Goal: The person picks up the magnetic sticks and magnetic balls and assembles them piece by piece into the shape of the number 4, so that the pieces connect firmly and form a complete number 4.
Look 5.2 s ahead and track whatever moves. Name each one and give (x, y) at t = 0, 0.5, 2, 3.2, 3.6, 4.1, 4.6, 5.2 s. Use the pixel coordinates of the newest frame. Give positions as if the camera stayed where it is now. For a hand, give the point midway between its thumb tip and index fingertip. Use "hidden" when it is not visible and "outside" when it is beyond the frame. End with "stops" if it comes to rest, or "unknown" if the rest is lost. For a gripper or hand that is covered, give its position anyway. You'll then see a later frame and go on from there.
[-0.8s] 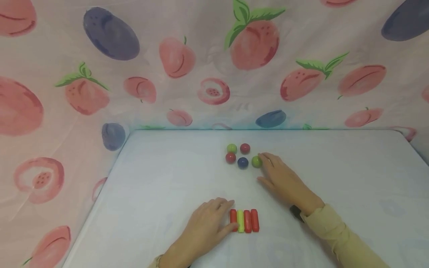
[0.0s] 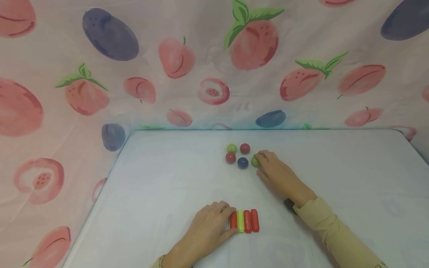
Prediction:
red magnetic stick: (233, 220) (233, 221) (228, 212) (228, 195) (231, 190) (233, 186) (235, 184) (237, 183)
green magnetic ball: (256, 161) (257, 163) (259, 163) (261, 167) (261, 171) (258, 174) (254, 178) (251, 179)
left hand: (237, 222) (236, 223) (231, 215) (231, 196) (233, 191) (235, 187) (236, 184) (238, 184)
right hand: (257, 164) (258, 163) (260, 164) (262, 168) (262, 173) (259, 177) (255, 181) (252, 183)

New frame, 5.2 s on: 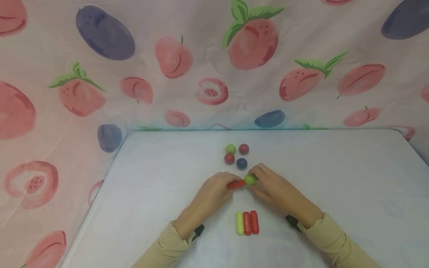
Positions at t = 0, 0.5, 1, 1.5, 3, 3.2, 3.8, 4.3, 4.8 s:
green magnetic ball: (250, 180) (251, 181) (251, 182) (252, 182) (258, 183) stops
left hand: (238, 185) (237, 185) (237, 187) (237, 185) (228, 156) (228, 152) (229, 147) (231, 145) (233, 146)

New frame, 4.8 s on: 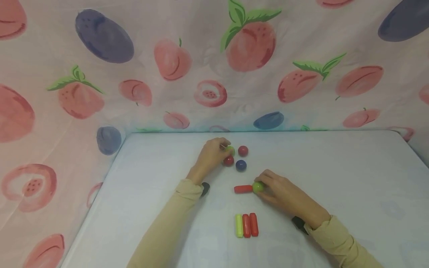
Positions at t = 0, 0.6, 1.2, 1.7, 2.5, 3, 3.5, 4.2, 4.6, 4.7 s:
green magnetic ball: (230, 150) (229, 150) (227, 147) (225, 146) (222, 157) (222, 169) (223, 179) (225, 187) stops
left hand: (232, 148) (232, 148) (231, 145) (228, 145) (226, 156) (226, 169) (226, 179) (229, 186) stops

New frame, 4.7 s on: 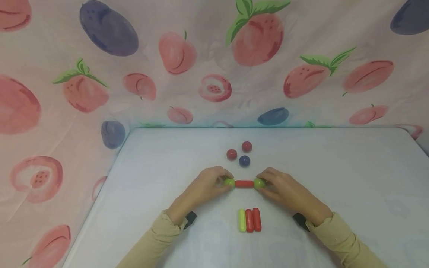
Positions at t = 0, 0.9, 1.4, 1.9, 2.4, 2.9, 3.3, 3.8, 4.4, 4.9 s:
red magnetic stick: (257, 220) (257, 220) (257, 220) (257, 220) (257, 220) (257, 220) (257, 219) (257, 219) (255, 212) (252, 203)
right hand: (258, 186) (258, 185) (258, 189) (256, 198) (254, 206) (254, 216) (254, 221) (254, 223) (254, 215) (251, 205)

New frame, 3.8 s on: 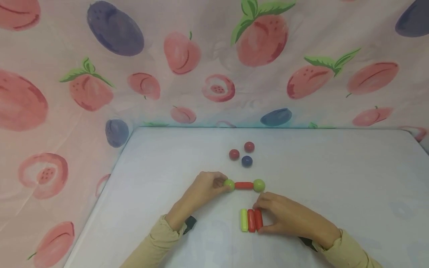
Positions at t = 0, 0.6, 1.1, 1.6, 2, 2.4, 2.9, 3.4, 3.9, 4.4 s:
red magnetic stick: (259, 219) (257, 212) (254, 203) (251, 194) (246, 185) (243, 180) (239, 177) (235, 174) stops
right hand: (256, 223) (256, 215) (253, 205) (249, 197) (245, 189) (242, 184) (239, 179) (235, 176) stops

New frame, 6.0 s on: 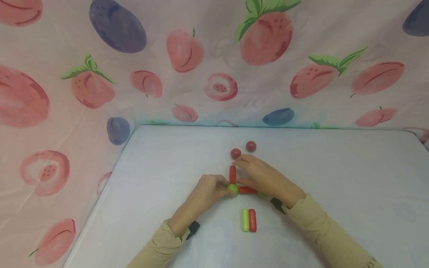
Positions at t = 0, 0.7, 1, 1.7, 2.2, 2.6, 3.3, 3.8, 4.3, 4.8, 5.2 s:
red magnetic stick: (253, 220) (253, 220) (253, 220) (253, 220) (253, 220) (253, 220) (252, 220) (253, 220) (254, 216) (256, 206) (259, 197)
right hand: (236, 175) (243, 183) (249, 189) (254, 200) (254, 207) (254, 214) (251, 221) (252, 222) (252, 218) (256, 206) (259, 198)

